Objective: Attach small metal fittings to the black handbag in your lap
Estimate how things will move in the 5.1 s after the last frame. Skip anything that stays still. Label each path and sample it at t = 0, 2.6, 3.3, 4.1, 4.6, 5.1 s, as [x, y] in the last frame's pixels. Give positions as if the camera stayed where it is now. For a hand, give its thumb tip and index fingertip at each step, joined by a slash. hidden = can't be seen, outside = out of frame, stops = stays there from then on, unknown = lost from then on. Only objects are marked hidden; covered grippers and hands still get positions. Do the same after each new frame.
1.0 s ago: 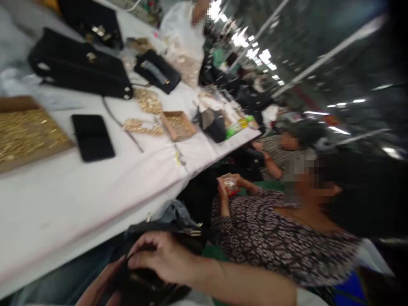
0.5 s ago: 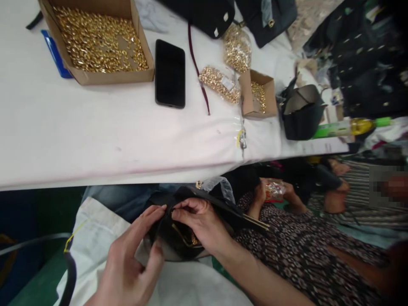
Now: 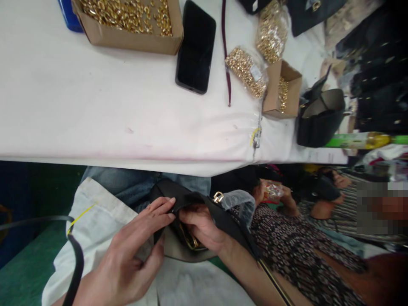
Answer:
black handbag with gold clasp: [194, 223] [182, 221] [189, 218] [197, 219] stops
left hand: [156, 238]/[170, 217] [152, 234]/[163, 199] [153, 215]/[158, 193] [158, 201]/[165, 192] [165, 201]/[170, 202] [163, 205]/[169, 206]

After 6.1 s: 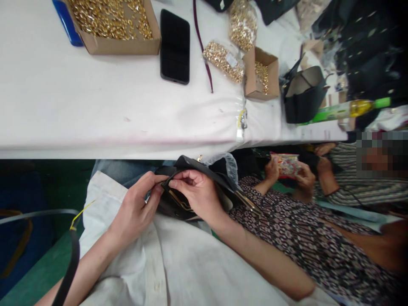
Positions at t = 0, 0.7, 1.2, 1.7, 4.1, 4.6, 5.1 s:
black handbag with gold clasp: [193, 190] [197, 190] [191, 189] [189, 193] [209, 205] [205, 198] [212, 195]
left hand: [162, 187]/[172, 178] [169, 201]/[172, 171] [169, 203]/[171, 168] [166, 205]/[167, 173] unknown
right hand: [169, 181]/[173, 181] [179, 186]/[170, 173] [170, 179]/[166, 176] [175, 179]/[165, 170] [183, 194]/[175, 180] [183, 191]/[175, 175] [186, 186]/[176, 173]

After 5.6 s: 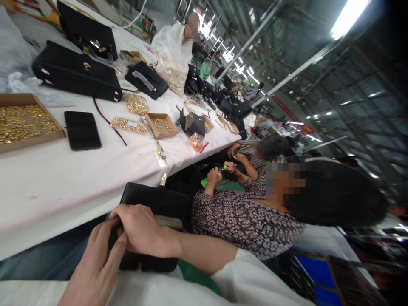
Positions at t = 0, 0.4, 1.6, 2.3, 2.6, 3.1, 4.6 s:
black handbag with gold clasp: [153, 227] [152, 229] [152, 227] [148, 228] [147, 229] [148, 227] [141, 232]
left hand: [122, 236]/[121, 221] [147, 246]/[122, 218] [109, 231]/[115, 221] [112, 232]/[121, 227] [110, 233]/[120, 225] [110, 235]/[120, 225] [106, 248]/[110, 253]
right hand: [119, 232]/[112, 219] [125, 224]/[115, 224] [117, 227]/[106, 226] [121, 231]/[103, 227] [119, 232]/[104, 226] [120, 231]/[108, 225] [116, 240]/[107, 234]

